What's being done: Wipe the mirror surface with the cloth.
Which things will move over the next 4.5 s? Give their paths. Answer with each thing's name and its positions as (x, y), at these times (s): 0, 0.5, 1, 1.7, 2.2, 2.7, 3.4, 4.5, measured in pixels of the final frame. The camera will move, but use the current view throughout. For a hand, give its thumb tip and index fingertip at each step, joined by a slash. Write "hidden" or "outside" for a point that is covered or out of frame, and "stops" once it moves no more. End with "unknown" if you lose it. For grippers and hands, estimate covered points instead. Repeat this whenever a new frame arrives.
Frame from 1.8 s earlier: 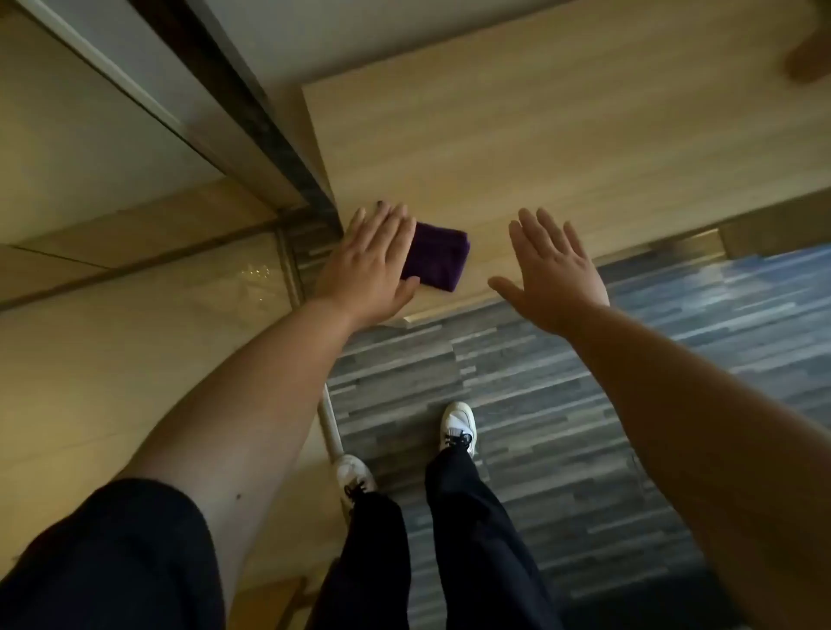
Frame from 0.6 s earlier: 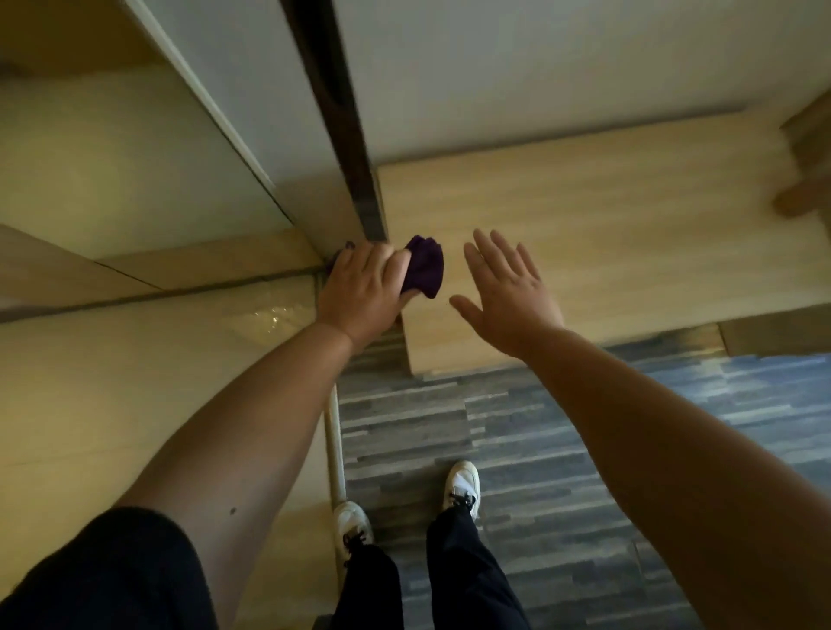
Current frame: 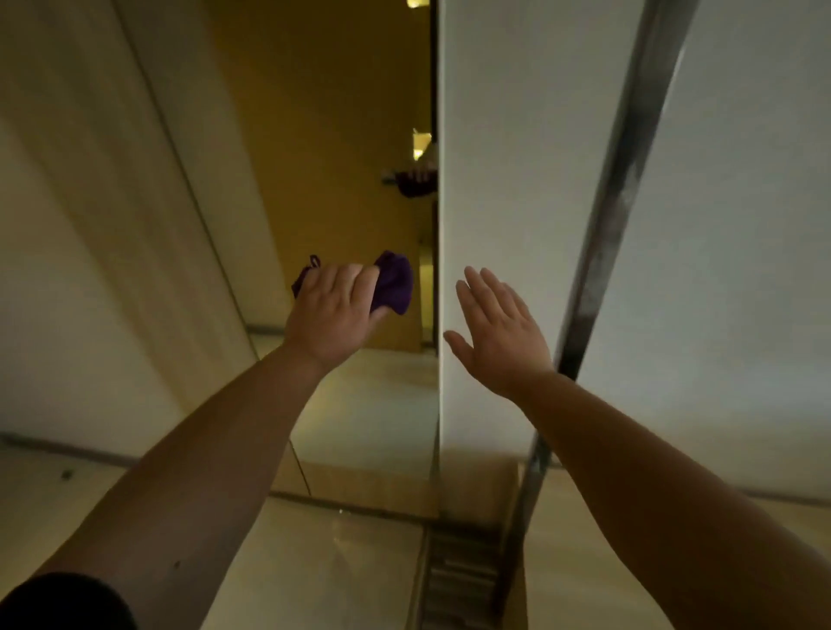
purple cloth: (364, 282) (189, 104) outside outside outside (206, 133) outside (239, 57)
left hand: (384, 303)/(364, 270) (221, 132)/(190, 91) outside outside outside (230, 153)/(215, 115) outside (257, 71)/(248, 33)
right hand: (446, 327)/(461, 276) (309, 131)/(325, 73) outside outside outside outside outside outside

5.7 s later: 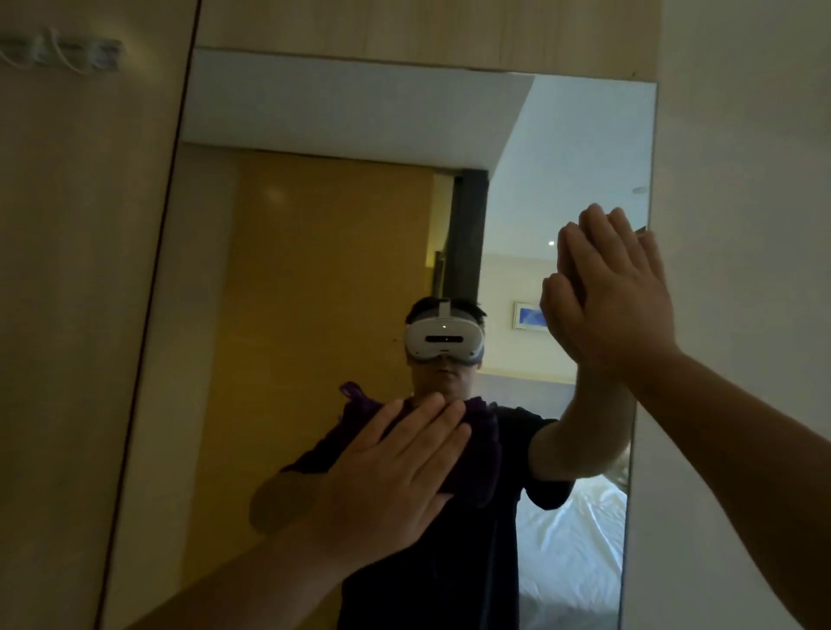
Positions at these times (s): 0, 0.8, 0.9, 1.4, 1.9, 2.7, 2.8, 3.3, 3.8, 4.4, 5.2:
purple cloth: (426, 447) (534, 84) (537, 114) (479, 449) (571, 203) (533, 442) (518, 507) (425, 491) (103, 461) (205, 527) (205, 548)
left hand: (444, 488)/(457, 421) (565, 96)/(564, 42) (567, 135)/(568, 78) (504, 479)/(516, 424) (584, 229)/(593, 173) (555, 485)/(574, 422) (534, 539)/(565, 496) (428, 496)/(459, 457) (114, 482)/(127, 425) (235, 567)/(239, 503) (217, 549)/(219, 519)
right hand: (559, 271)/(569, 232) (586, 270)/(595, 220) (596, 267)/(605, 219) (663, 285)/(676, 244) (656, 294)/(678, 251) (661, 297)/(667, 257) (661, 299)/(666, 259) (648, 307)/(648, 272) (292, 523)/(307, 461) (328, 512)/(340, 461) (420, 526)/(441, 463)

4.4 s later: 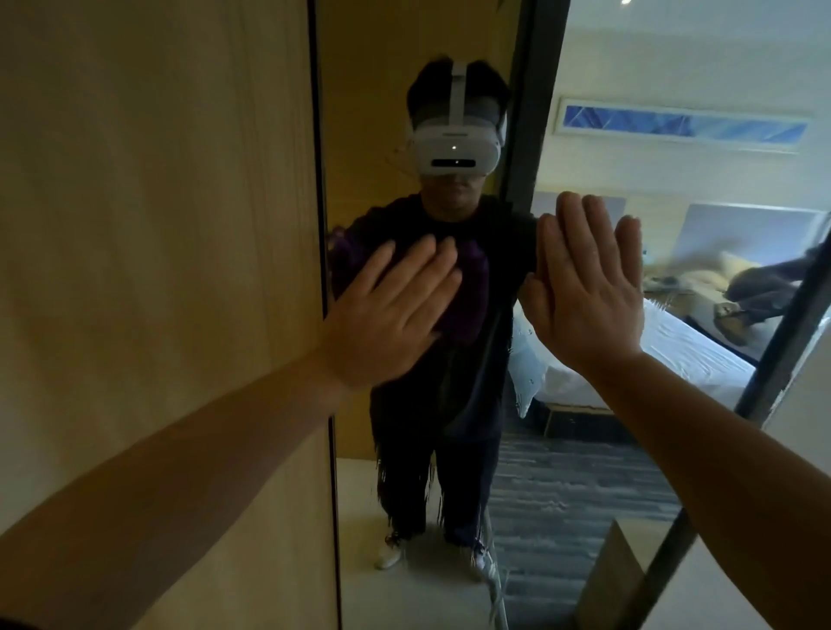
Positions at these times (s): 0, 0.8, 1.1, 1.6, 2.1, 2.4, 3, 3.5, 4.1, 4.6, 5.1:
purple cloth: (413, 283) (449, 290) (548, 133) (480, 426) (545, 323) (679, 125) (564, 449) (713, 198) (638, 422) (705, 326) (799, 300)
left hand: (445, 316)/(448, 258) (456, 292)/(462, 262) (560, 161)/(593, 93) (490, 433)/(519, 418) (549, 325)/(584, 297) (705, 151)/(731, 91) (578, 461)/(602, 446) (718, 225)/(755, 178) (650, 430)/(685, 416) (714, 339)/(746, 309) (819, 315)/outside
right hand: (533, 266)/(556, 211) (644, 270)/(684, 202) (668, 266)/(705, 209) (685, 266)/(709, 212) (726, 268)/(758, 207) (744, 266)/(779, 215) (760, 265)/(783, 214) (796, 282)/(829, 229) (800, 282)/(828, 233) outside outside

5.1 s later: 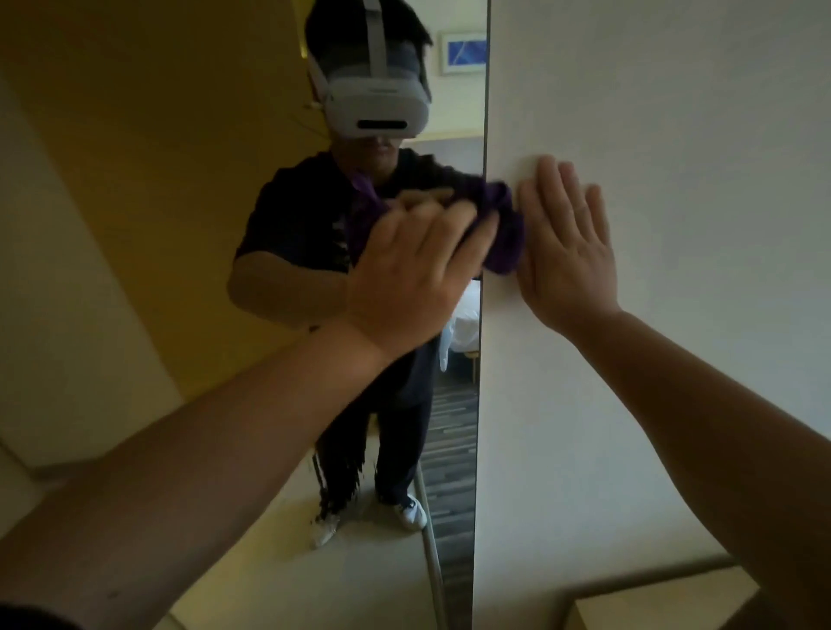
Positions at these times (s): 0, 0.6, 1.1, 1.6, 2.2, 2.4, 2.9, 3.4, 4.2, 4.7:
purple cloth: (444, 231) (392, 423) (129, 496) (153, 549) (108, 446) (154, 511) (209, 611) (192, 439) (286, 585) (285, 417)
left hand: (468, 243)/(478, 207) (410, 427)/(426, 407) (167, 493)/(152, 467) (174, 553)/(157, 526) (134, 454)/(111, 424) (178, 510)/(166, 496) (228, 607)/(225, 596) (210, 449)/(200, 421) (308, 580)/(307, 571) (313, 430)/(305, 397)
right hand: (516, 233)/(534, 177) (519, 251)/(533, 188) (283, 455)/(269, 408) (296, 489)/(296, 443) (296, 485)/(299, 440) (295, 489)/(297, 443) (299, 502)/(300, 452) (360, 494)/(369, 446) (411, 492)/(426, 447) (414, 487)/(428, 445)

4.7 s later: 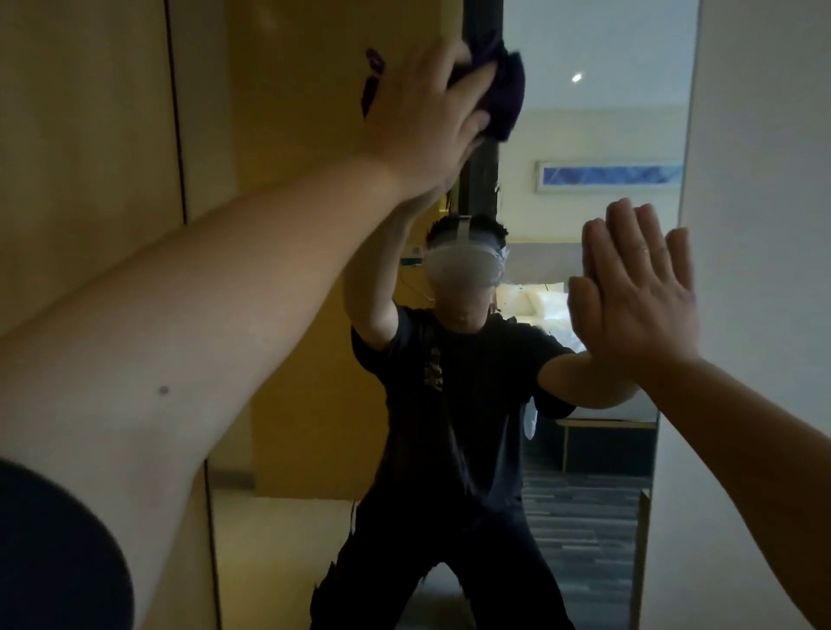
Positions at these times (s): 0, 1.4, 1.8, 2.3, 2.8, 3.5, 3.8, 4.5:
purple cloth: (449, 95) (524, 163) (535, 454) (578, 247) (619, 273) (528, 535) (349, 576) (265, 483)
left hand: (480, 106)/(477, 71) (556, 179)/(549, 141) (559, 468)/(583, 439) (601, 265)/(601, 227) (648, 298)/(651, 260) (554, 559)/(566, 524) (375, 588)/(383, 552) (293, 499)/(289, 469)
right hand: (582, 270)/(603, 216) (626, 274)/(631, 228) (675, 307)/(679, 264) (696, 323)/(730, 271) (695, 328)/(721, 276) (699, 330)/(728, 279) (493, 544)/(498, 473) (407, 574)/(416, 522)

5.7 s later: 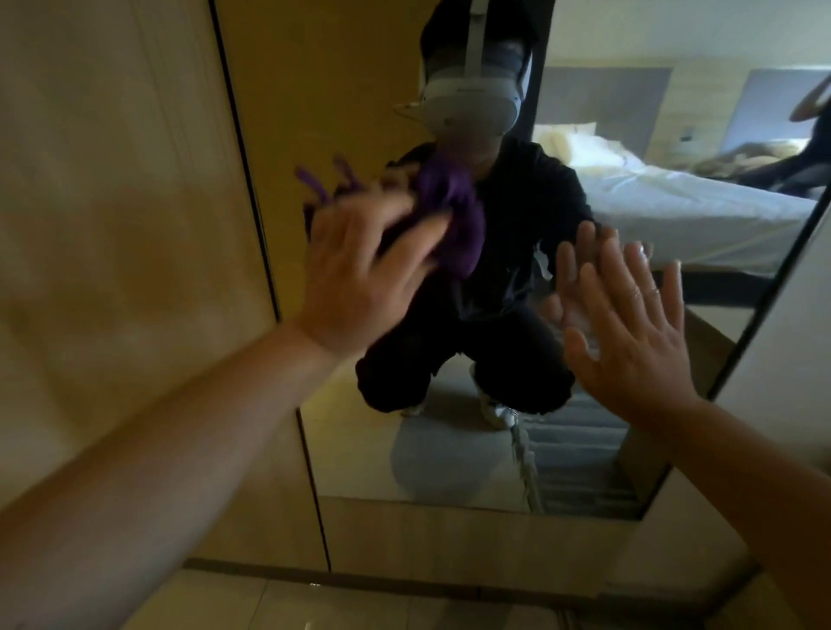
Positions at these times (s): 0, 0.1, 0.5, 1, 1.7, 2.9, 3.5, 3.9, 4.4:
purple cloth: (405, 229) (450, 146) (461, 315) (445, 438) (569, 280) (647, 346) (752, 198) (680, 378) (605, 461)
left hand: (432, 243)/(433, 213) (479, 165)/(487, 122) (483, 326)/(504, 304) (458, 448)/(480, 435) (592, 291)/(617, 271) (668, 357)/(697, 342) (774, 219)/(804, 192) (703, 395)/(727, 380) (622, 471)/(642, 457)
right hand: (573, 321)/(588, 251) (586, 312)/(608, 248) (592, 308)/(613, 254) (607, 305)/(635, 248) (671, 322)/(716, 265) (806, 319)/(822, 261) (790, 331)/(813, 269) (782, 331)/(809, 272) (783, 338)/(815, 279)

